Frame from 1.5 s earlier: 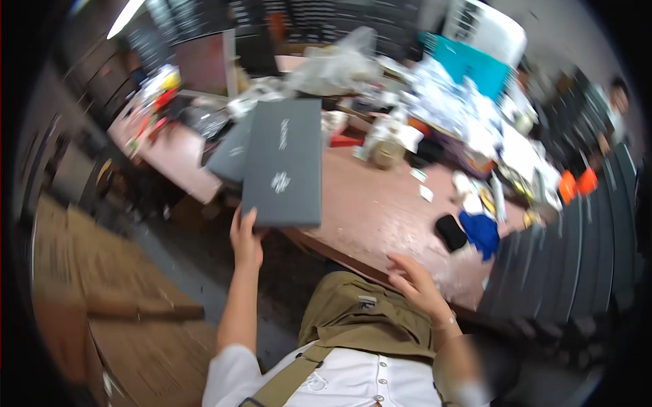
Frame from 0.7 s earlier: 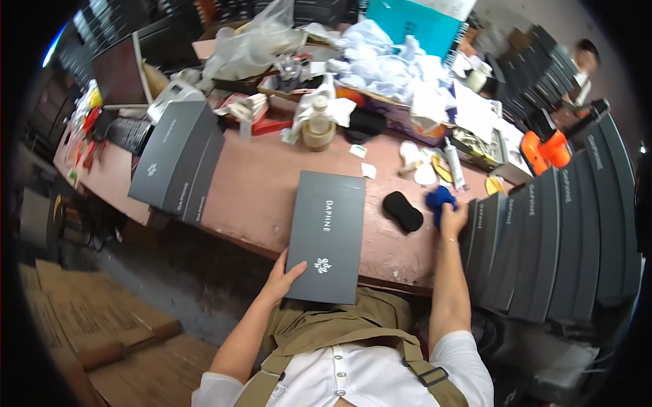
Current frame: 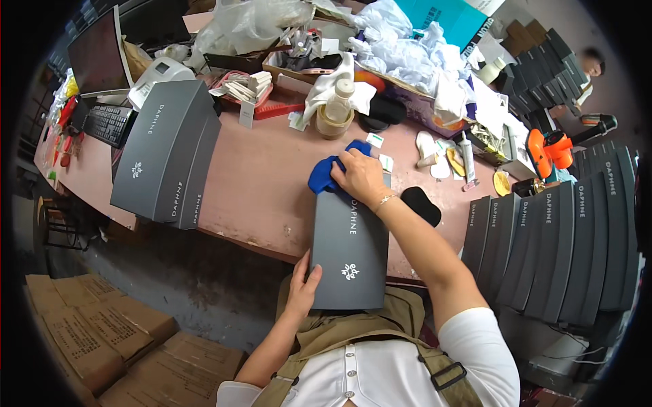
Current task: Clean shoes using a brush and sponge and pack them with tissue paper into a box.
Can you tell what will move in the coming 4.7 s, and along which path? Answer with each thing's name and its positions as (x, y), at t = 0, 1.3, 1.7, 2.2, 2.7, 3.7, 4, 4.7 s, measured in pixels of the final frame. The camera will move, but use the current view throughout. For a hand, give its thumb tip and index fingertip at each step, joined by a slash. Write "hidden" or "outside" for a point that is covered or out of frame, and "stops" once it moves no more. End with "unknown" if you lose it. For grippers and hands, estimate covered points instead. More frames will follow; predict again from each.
gray shoebox lid: (349, 239) (327, 230) (358, 225) (304, 233) (281, 233) stops
gray shoebox base: (349, 246) (353, 251) (379, 251) (415, 272) stops
blue cloth: (331, 171) (458, 244) (490, 260) stops
white fabric shoe bag: hidden hidden hidden (385, 257) (377, 248) (429, 217) (460, 243) (308, 279)
left hand: (315, 266)/(310, 252) (300, 257)/(296, 247) (331, 251)/(325, 238) (273, 257)/(268, 221) (386, 222)/(389, 205) (370, 241)/(376, 226) (399, 252)/(408, 231) (258, 316)/(289, 270)
right hand: (333, 171)/(343, 169) (438, 202)/(442, 200) (390, 253)/(387, 252) (332, 292)/(332, 265) (392, 257)/(388, 249) (427, 196)/(417, 192) (467, 220)/(461, 213) (346, 305)/(351, 299)

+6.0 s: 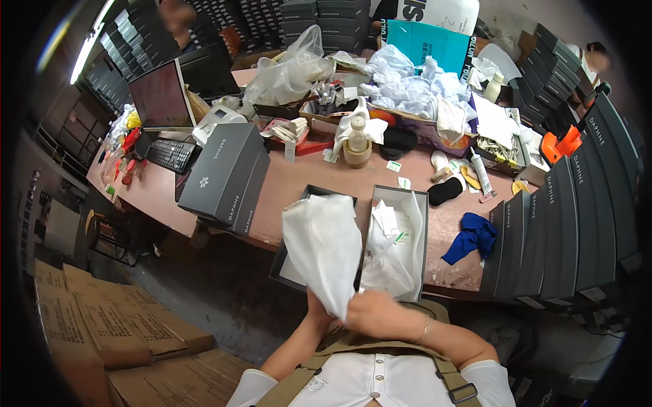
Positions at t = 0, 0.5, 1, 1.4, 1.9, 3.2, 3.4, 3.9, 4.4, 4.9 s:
gold glitter high-heel shoe: hidden (461, 251) (426, 238) (353, 265) (349, 274) (408, 300) (425, 298) (430, 283) (437, 278) (366, 253)
white fabric shoe bag: (324, 249) (379, 282) (322, 212) (319, 215) (387, 274) (417, 330) (425, 328) (432, 317) (462, 304) (378, 314)
white tissue paper: hidden hidden (403, 196) (348, 217) (335, 217) (475, 339) (471, 337) hidden hidden hidden
left hand: (315, 273)/(337, 262) (311, 272)/(315, 266) (346, 240)/(331, 219) (352, 257)/(351, 241) (350, 266)/(351, 248) (414, 298)/(409, 288) (432, 298)/(423, 288) (435, 287)/(426, 282) (431, 277)/(432, 272) (351, 249)/(357, 230)
right hand: (354, 311)/(365, 306) (447, 264)/(439, 251) (438, 271)/(445, 253) (368, 264)/(371, 248) (398, 243)/(392, 211) (470, 337)/(476, 332) (460, 334)/(466, 329) (458, 332)/(460, 330) (478, 327)/(483, 306) (348, 233)/(351, 233)

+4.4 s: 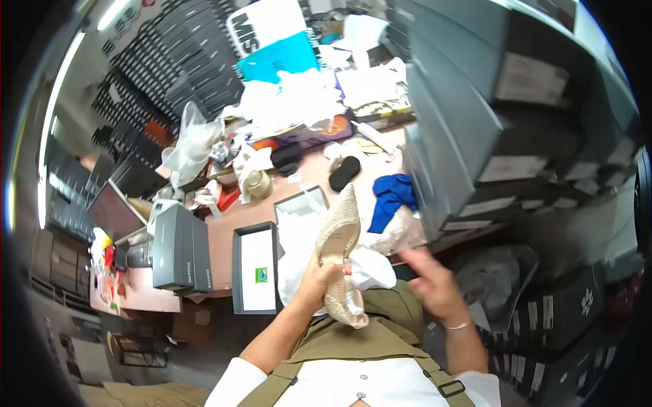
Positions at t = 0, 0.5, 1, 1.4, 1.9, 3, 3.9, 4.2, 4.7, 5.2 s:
gray shoebox base: (304, 226) (304, 226) (304, 226) (304, 226) (304, 226) (304, 226) (304, 226) (304, 226) (309, 238) (285, 229)
gold glitter high-heel shoe: (338, 254) (245, 265) (237, 275) (259, 264) (254, 275) (180, 286) (241, 255) (213, 260) stops
white fabric shoe bag: (365, 268) (285, 307) (273, 290) (286, 285) (277, 290) (215, 232) (241, 263) stops
white fabric shoe bag: (310, 262) (310, 262) (310, 262) (310, 262) (310, 262) (310, 262) (310, 262) (308, 242) (316, 243) (271, 249)
left hand: (331, 257)/(340, 251) (252, 264)/(261, 248) (246, 278)/(271, 269) (257, 274)/(280, 259) (254, 285)/(270, 270) (199, 281)/(203, 263) (247, 258)/(253, 255) (261, 281)/(259, 268) (317, 279)/(292, 264) (267, 274)/(270, 265)
right hand: (411, 282)/(407, 257) (247, 253)/(260, 253) (280, 285)/(278, 285) (268, 259)/(271, 242) (255, 272)/(265, 255) (244, 233)/(231, 224) (312, 282)/(311, 269) (313, 271)/(326, 265) (321, 244)/(321, 248) (274, 247)/(264, 232)

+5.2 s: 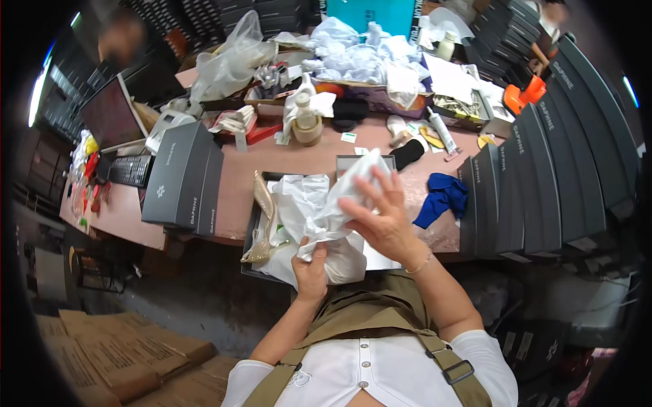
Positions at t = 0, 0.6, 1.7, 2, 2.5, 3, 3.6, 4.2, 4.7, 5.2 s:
gold glitter high-heel shoe: hidden hidden (343, 199) (362, 229) (415, 243) (420, 253) (356, 230) (351, 263) stops
white fabric shoe bag: (341, 219) (348, 189) (327, 225) (330, 248) (386, 249) (297, 212) (395, 232) stops
white tissue paper: hidden hidden hidden hidden hidden (396, 242) (351, 185) (333, 214) (306, 205) (343, 185)
left hand: (321, 244)/(321, 232) (317, 244)/(289, 199) (264, 215)/(282, 202) (251, 218)/(276, 203) (321, 250)/(317, 219) (258, 182)/(264, 172) (332, 213)/(366, 220) (315, 235)/(352, 231) (328, 227)/(361, 232) (331, 240)/(377, 254)
right hand: (352, 220)/(352, 202) (364, 230)/(363, 185) (342, 298)/(345, 298) (377, 256)/(370, 220) (449, 258)/(415, 234) (447, 277)/(448, 253) (372, 297)/(373, 262) (346, 243)/(344, 238) (353, 228)/(347, 201) (391, 157)/(393, 157)

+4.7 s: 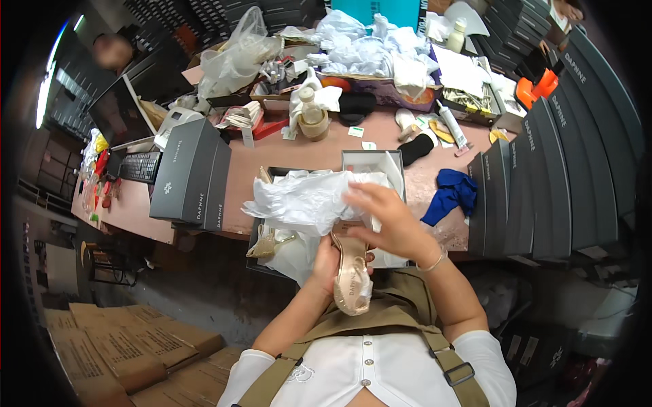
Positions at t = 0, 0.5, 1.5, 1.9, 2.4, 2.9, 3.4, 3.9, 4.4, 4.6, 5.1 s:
gold glitter high-heel shoe: (264, 224) (264, 224) (264, 224) (264, 224) (264, 224) (264, 224) (264, 224) (264, 224) (264, 224) (291, 208) (302, 224)
gold glitter high-heel shoe: (351, 259) (355, 262) (336, 237) (328, 261) (320, 244) (342, 251) (315, 229) (353, 218) (363, 214) (365, 212) (389, 217)
white tissue paper: (306, 201) (348, 180) (368, 212) stops
left hand: (332, 223)/(366, 228) (336, 236)/(382, 251) (300, 222)/(328, 211) (280, 208)/(310, 206) (286, 225)/(324, 216) (317, 237)/(342, 226) (281, 210)/(328, 194) (313, 219)/(302, 200) (276, 221)/(281, 218) (288, 209)/(298, 211) (301, 227)/(310, 225)
right hand: (356, 225)/(349, 197) (399, 151)/(401, 151) (307, 235)/(315, 221) (292, 254)/(302, 227) (335, 255)/(327, 229) (328, 224)/(331, 210) (360, 265)/(353, 247) (374, 242)/(361, 229) (381, 236)/(384, 214) (369, 233)/(379, 217) (396, 245)/(403, 210)

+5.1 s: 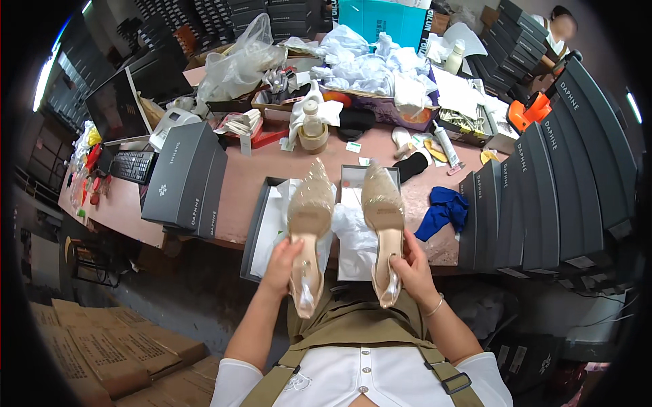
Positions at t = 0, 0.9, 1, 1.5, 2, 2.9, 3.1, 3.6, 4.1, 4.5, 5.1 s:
gold glitter high-heel shoe: (309, 236) (309, 273) (308, 273) (307, 271) (329, 266) (325, 266) (325, 265) (275, 232) (291, 238) stops
gold glitter high-heel shoe: (385, 232) (372, 254) (373, 254) (362, 258) (377, 253) (363, 251) (361, 250) (442, 210) (437, 225) stops
white tissue paper: (351, 222) (351, 222) (351, 222) (351, 222) (351, 222) (351, 222) (351, 222) (351, 222) (358, 218) (379, 218) (391, 245)
left hand: (299, 240)/(307, 238) (303, 279)/(306, 271) (302, 279)/(304, 270) (299, 272)/(304, 261) (335, 269)/(353, 274) (333, 270)/(353, 262) (335, 265)/(354, 258) (273, 224)/(282, 222) (333, 229)/(343, 206) (275, 220)/(286, 203) (303, 208)/(305, 165)
right hand: (392, 259)/(398, 226) (376, 291)/(392, 255) (377, 291)/(392, 255) (382, 285)/(381, 249) (386, 261)/(369, 279) (385, 256)/(358, 257) (383, 251)/(356, 251) (446, 221)/(453, 201) (368, 227)/(371, 213) (453, 208)/(446, 203) (394, 212)/(390, 207)

